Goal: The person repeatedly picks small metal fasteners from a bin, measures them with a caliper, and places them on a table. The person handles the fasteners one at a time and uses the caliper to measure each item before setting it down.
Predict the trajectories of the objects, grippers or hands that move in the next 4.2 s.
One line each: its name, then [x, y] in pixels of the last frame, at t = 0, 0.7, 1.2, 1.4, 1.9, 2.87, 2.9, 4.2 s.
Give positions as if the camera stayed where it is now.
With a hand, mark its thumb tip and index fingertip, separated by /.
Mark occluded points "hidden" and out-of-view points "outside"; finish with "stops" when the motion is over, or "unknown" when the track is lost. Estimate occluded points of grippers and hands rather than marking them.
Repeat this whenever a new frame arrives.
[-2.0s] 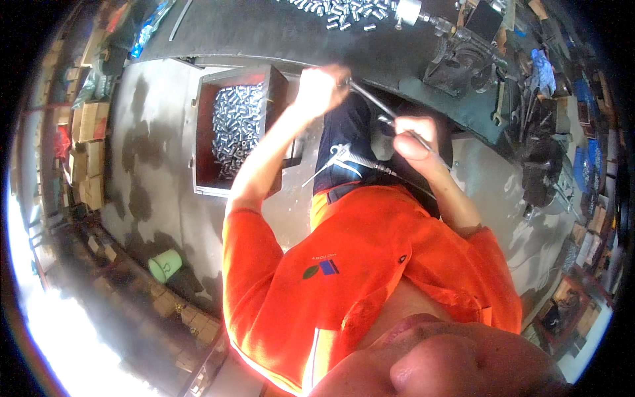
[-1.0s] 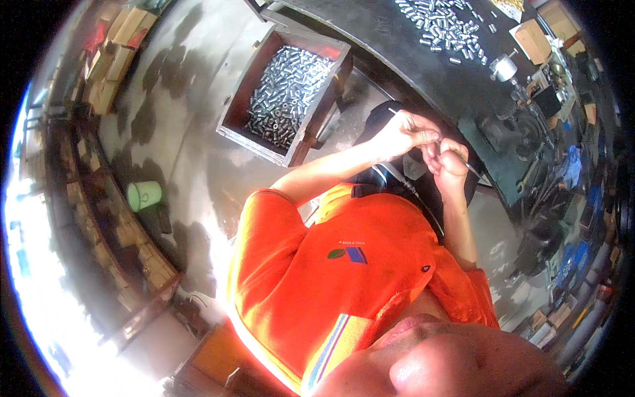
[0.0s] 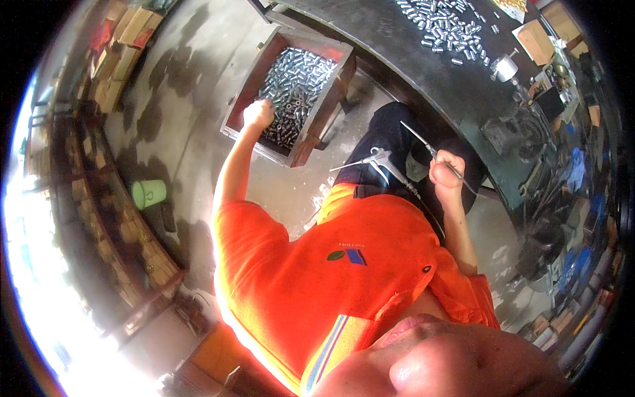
long round metal file: [440, 158] [432, 159] [423, 165] [423, 163] [426, 161] [426, 173] [424, 171] [436, 164]
small silver fastener: hidden [392, 137] [398, 145] [402, 146] [401, 139] [380, 136] [382, 137] hidden
left hand: [272, 108]/[268, 107] [384, 126]/[391, 128] [398, 136]/[399, 138] [402, 148]/[405, 141] [403, 145]/[406, 138] [385, 138]/[390, 128] [388, 141]/[393, 130] [281, 113]/[281, 102]
right hand: [436, 166]/[444, 174] [423, 171]/[434, 175] [411, 172]/[422, 175] [411, 172]/[421, 174] [416, 171]/[428, 174] [413, 177]/[422, 182] [409, 172]/[417, 177] [428, 177]/[441, 179]

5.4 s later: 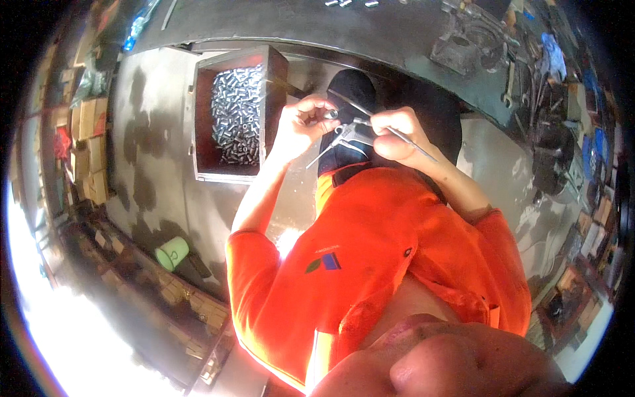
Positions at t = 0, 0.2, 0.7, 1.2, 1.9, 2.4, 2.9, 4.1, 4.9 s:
long round metal file: [384, 125] [377, 130] [384, 125] [392, 140] [415, 108] [397, 100] [404, 98] [402, 112] [377, 128]
short metal plug gauge: [363, 122] [355, 125] [365, 121] [375, 144] [400, 103] hidden hidden [385, 109] [358, 126]
small silver fastener: [331, 114] [342, 123] [352, 117] [324, 104] [344, 24] hidden hidden hidden hidden
left hand: [336, 124]/[334, 111] [347, 132]/[350, 120] [358, 123]/[361, 117] [327, 110]/[326, 99] [347, 29]/[344, 18] [384, 73]/[389, 85] [362, 93]/[373, 91] [248, 117]/[249, 115] [348, 118]/[348, 121]
right hand: [377, 142]/[390, 138] [370, 143]/[381, 141] [376, 138]/[391, 138] [390, 160]/[408, 155] [411, 124]/[426, 126] [398, 113]/[410, 117] [411, 109]/[423, 115] [396, 127]/[410, 128] [370, 142]/[380, 141]

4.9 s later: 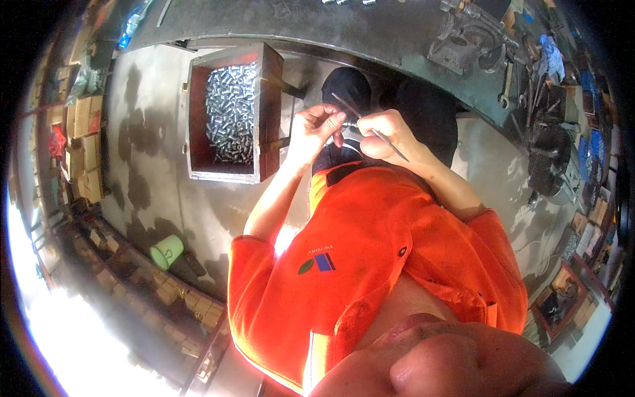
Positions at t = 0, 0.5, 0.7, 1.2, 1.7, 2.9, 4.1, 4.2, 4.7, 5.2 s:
long round metal file: [371, 127] [369, 120] [385, 119] [380, 135] [408, 111] [390, 122] [377, 126] [373, 127] [374, 123] [384, 140]
short metal plug gauge: [352, 125] [362, 119] [366, 117] [360, 135] [388, 106] [373, 120] [355, 123] [351, 123] [357, 120] [366, 141]
small silver fastener: [340, 122] [352, 118] [331, 106] [317, 110] [330, 67] hidden hidden hidden hidden hidden
small silver fastener: hidden hidden hidden hidden hidden hidden [334, 121] [336, 120] [347, 115] [316, 106]
left hand: [342, 116]/[342, 120] [353, 119]/[355, 115] [343, 113]/[342, 106] [325, 112]/[324, 100] [336, 68]/[333, 57] [252, 126]/[246, 119] [324, 115]/[339, 116] [327, 115]/[341, 119] [352, 123]/[353, 114] [320, 107]/[319, 96]
right hand: [364, 141]/[374, 139] [363, 138]/[375, 136] [376, 135]/[389, 136] [376, 150]/[387, 149] [400, 125]/[415, 128] [386, 138]/[401, 135] [370, 140]/[381, 140] [366, 142]/[376, 141] [364, 137]/[379, 137] [381, 158]/[398, 154]

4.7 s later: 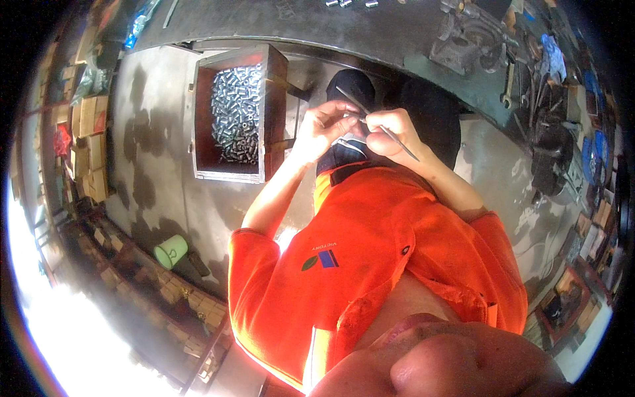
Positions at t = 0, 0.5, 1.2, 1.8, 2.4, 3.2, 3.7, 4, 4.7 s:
long round metal file: [378, 123] [387, 140] [401, 122] [406, 122] [396, 118] [394, 120] [382, 122] [374, 125] [391, 130]
short metal plug gauge: [361, 120] [369, 141] [378, 114] [390, 117] [379, 114] [378, 117] [361, 118] [353, 122] [372, 129]
small silver fastener: [351, 115] [321, 106] [351, 90] hidden hidden hidden hidden hidden hidden
small silver fastener: hidden hidden hidden hidden hidden hidden [337, 117] [342, 122] [322, 103]
left hand: [356, 123]/[357, 114] [325, 108]/[324, 97] [355, 96]/[357, 81] [282, 30]/[274, 20] [252, 129]/[247, 121] [239, 114]/[240, 113] [329, 105]/[345, 118] [342, 113]/[347, 120] [328, 107]/[327, 96]
right hand: [368, 137]/[383, 137] [385, 157]/[401, 154] [391, 132]/[404, 131] [396, 139]/[418, 134] [393, 135]/[408, 129] [391, 136]/[403, 133] [374, 136]/[388, 135] [366, 139]/[377, 137] [387, 147]/[402, 143]

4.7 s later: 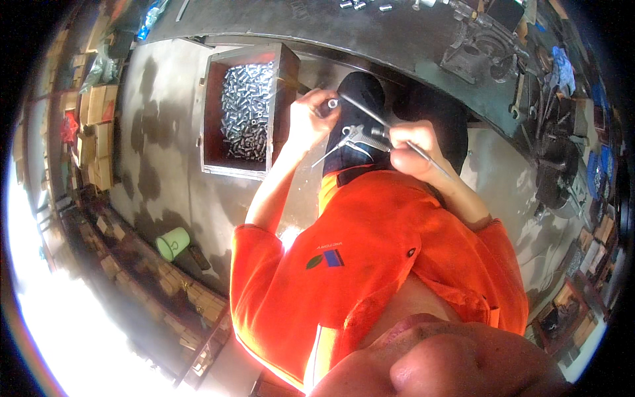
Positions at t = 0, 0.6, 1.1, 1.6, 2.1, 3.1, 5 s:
long round metal file: [399, 135] [384, 125] [414, 121] [403, 124] [402, 125] [382, 130] [404, 117]
short metal plug gauge: [380, 133] [360, 119] [396, 116] [385, 121] [384, 122] [362, 127] [379, 108]
small silver fastener: [331, 104] [350, 117] outside hidden hidden hidden hidden
small silver fastener: hidden hidden hidden hidden hidden [341, 126] [358, 89]
left hand: [338, 108]/[337, 98] [359, 113]/[362, 102] outside [255, 97]/[253, 88] [269, 121]/[263, 116] [331, 119]/[344, 121] [361, 81]/[363, 70]
right hand: [395, 151]/[409, 149] [374, 132]/[384, 133] [409, 135]/[423, 136] [397, 141]/[412, 137] [395, 143]/[412, 138] [377, 146]/[390, 143] [402, 128]/[415, 130]

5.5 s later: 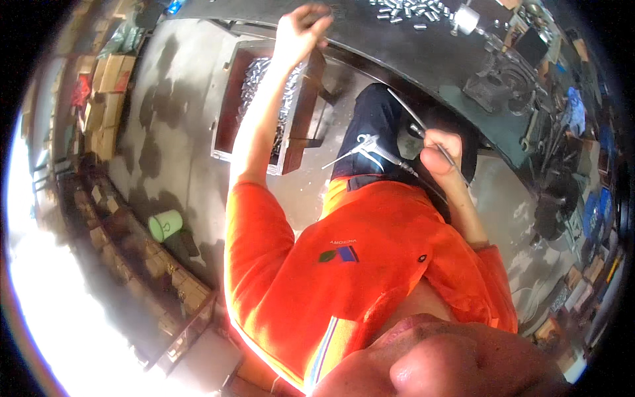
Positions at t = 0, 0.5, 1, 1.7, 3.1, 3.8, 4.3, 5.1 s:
long round metal file: [433, 139] [409, 154] [336, 307] [366, 227] [423, 159] [415, 169] [440, 141] [421, 146]
short metal plug gauge: [418, 130] hidden hidden [392, 276] [406, 152] [395, 165] [425, 136] [405, 141]
small silver fastener: hidden hidden hidden hidden [357, 119] [361, 124] [371, 58] hidden
left hand: [327, 21]/[326, 13] [275, 121]/[270, 118] [276, 123]/[271, 117] [284, 103]/[285, 100] [365, 124]/[365, 114] [366, 130]/[369, 119] [375, 63]/[375, 53] [271, 110]/[270, 102]
right hand: [422, 153]/[439, 153] [403, 176]/[421, 174] [380, 302]/[409, 276] [406, 265]/[428, 255] [414, 176]/[430, 175] [403, 183]/[418, 180] [433, 158]/[445, 161] [410, 163]/[428, 161]

